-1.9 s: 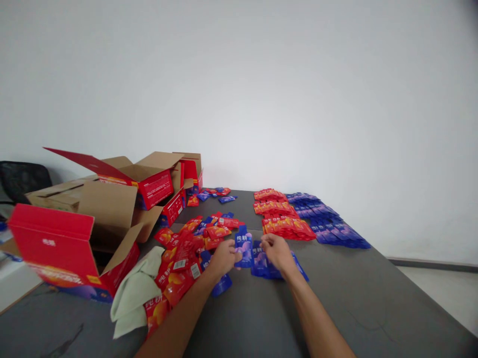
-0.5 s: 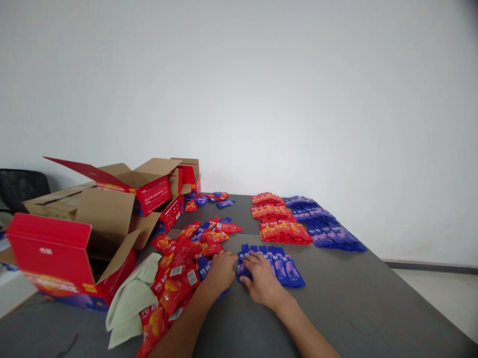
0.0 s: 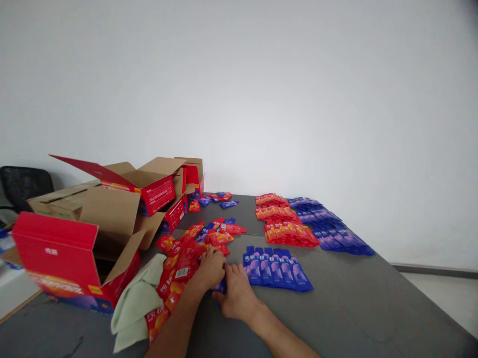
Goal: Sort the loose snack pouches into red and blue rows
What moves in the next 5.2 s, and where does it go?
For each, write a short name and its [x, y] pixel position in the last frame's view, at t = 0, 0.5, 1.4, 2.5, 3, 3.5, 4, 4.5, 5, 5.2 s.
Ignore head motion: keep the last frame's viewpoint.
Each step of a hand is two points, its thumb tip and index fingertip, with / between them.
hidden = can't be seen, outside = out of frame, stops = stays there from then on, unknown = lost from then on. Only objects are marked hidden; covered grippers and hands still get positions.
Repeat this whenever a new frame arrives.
blue snack pouch: hidden [248, 255] [245, 258] [284, 262] [293, 267] [295, 272] stops
blue snack pouch: [211, 268] [230, 256] [232, 251] [283, 264] [289, 265] [290, 265] [291, 264] hidden hidden hidden
left hand: [219, 268]/[227, 267] [236, 256]/[235, 244] [235, 256]/[232, 251] [287, 276]/[281, 254] [300, 293]/[290, 265] [299, 291]/[295, 270] [302, 294]/[296, 270] [254, 262]/[254, 253] unknown

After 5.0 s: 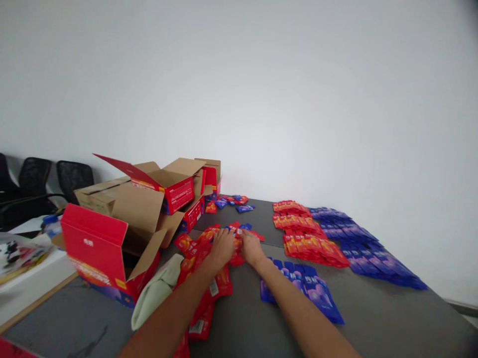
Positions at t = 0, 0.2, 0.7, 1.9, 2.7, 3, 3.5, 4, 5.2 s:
blue snack pouch: [234, 228] [234, 228] [228, 230] [243, 242] [278, 274] [278, 267] [271, 270] [275, 276] [276, 277]
blue snack pouch: [246, 228] [246, 228] [244, 229] [267, 249] [289, 273] [288, 266] [283, 266] [307, 283] [325, 292]
right hand: [244, 244]/[239, 236] [247, 233]/[243, 226] [246, 229]/[247, 221] [274, 227]/[271, 226] [295, 259]/[290, 262] [287, 266]/[291, 277] [272, 282]/[280, 261] [296, 287]/[303, 279] [285, 270]/[285, 273]

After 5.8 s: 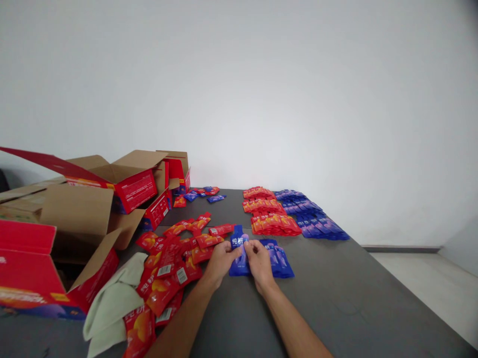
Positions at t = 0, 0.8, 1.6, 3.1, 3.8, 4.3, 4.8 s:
left hand: [242, 249]/[237, 249] [239, 250]/[235, 253] [240, 244]/[239, 254] [244, 267]/[244, 248] [253, 275]/[251, 252] [252, 277]/[251, 253] [240, 276]/[237, 250]
right hand: [247, 242]/[247, 250] [249, 241]/[248, 249] [251, 242]/[247, 252] [252, 257]/[260, 255] [256, 261]/[253, 250] [255, 256]/[253, 249] [249, 259]/[245, 250]

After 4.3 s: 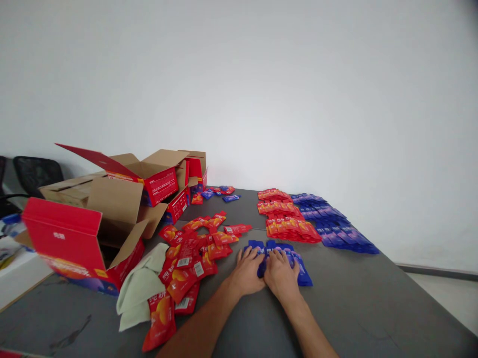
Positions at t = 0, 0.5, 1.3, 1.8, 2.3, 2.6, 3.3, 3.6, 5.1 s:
pile of red snack pouches: [190, 256] [190, 256] [198, 254] [203, 238] [203, 231] [199, 236] stops
blue snack pouch: hidden hidden hidden [199, 247] [199, 247] [203, 240] [207, 239] [204, 236] [242, 245]
left hand: [268, 280]/[267, 255] [256, 277]/[252, 251] [196, 258]/[198, 240] [199, 252]/[203, 234] [199, 247]/[204, 244] [203, 245]/[210, 243] [204, 237]/[208, 233] [199, 225]/[203, 228] [237, 242]/[236, 236]
right hand: [271, 260]/[269, 252] [265, 261]/[261, 251] [213, 270]/[208, 262] [212, 251]/[210, 241] [214, 249]/[207, 244] [213, 248]/[208, 245] [214, 248]/[212, 234] [210, 246]/[211, 231] [248, 265]/[246, 247]

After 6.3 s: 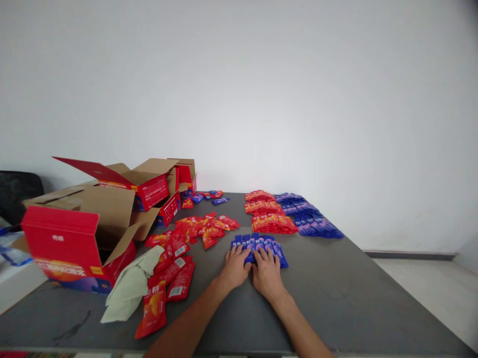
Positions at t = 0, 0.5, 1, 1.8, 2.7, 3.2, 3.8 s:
bunch of red and blue pouches: [203, 198] [203, 198] [203, 198] [203, 198] [207, 196] [209, 202] [210, 212]
blue snack pouch: hidden hidden hidden [211, 180] [211, 184] [213, 189] [213, 201]
left hand: [248, 266]/[251, 248] [234, 247]/[236, 229] [218, 217]/[220, 211] [211, 196]/[210, 190] [211, 202]/[204, 195] [212, 207]/[207, 201] [209, 217]/[206, 213]
right hand: [257, 266]/[253, 251] [240, 246]/[237, 235] [222, 217]/[219, 214] [214, 195]/[214, 190] [207, 193]/[211, 190] [208, 200]/[213, 196] [210, 213]/[211, 207]

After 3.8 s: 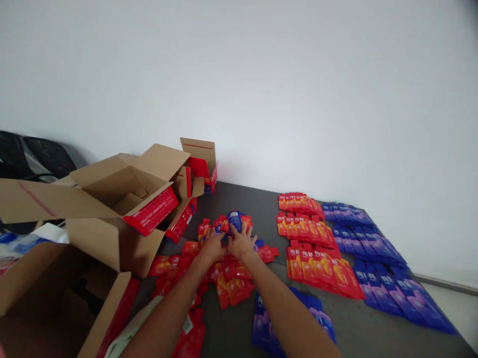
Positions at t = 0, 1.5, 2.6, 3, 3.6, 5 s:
bunch of red and blue pouches: [230, 232] [222, 243] stops
blue snack pouch: [235, 222] [269, 311] [289, 332] [315, 335] [312, 342] [305, 329]
left hand: [229, 244]/[225, 233] [265, 309]/[263, 309] [287, 334]/[278, 335] outside/[311, 332] outside [243, 273]/[242, 268]
right hand: [229, 238]/[233, 224] [285, 321]/[278, 308] [306, 343]/[301, 335] [329, 333]/[327, 319] [318, 341]/[310, 323] [253, 290]/[250, 278]

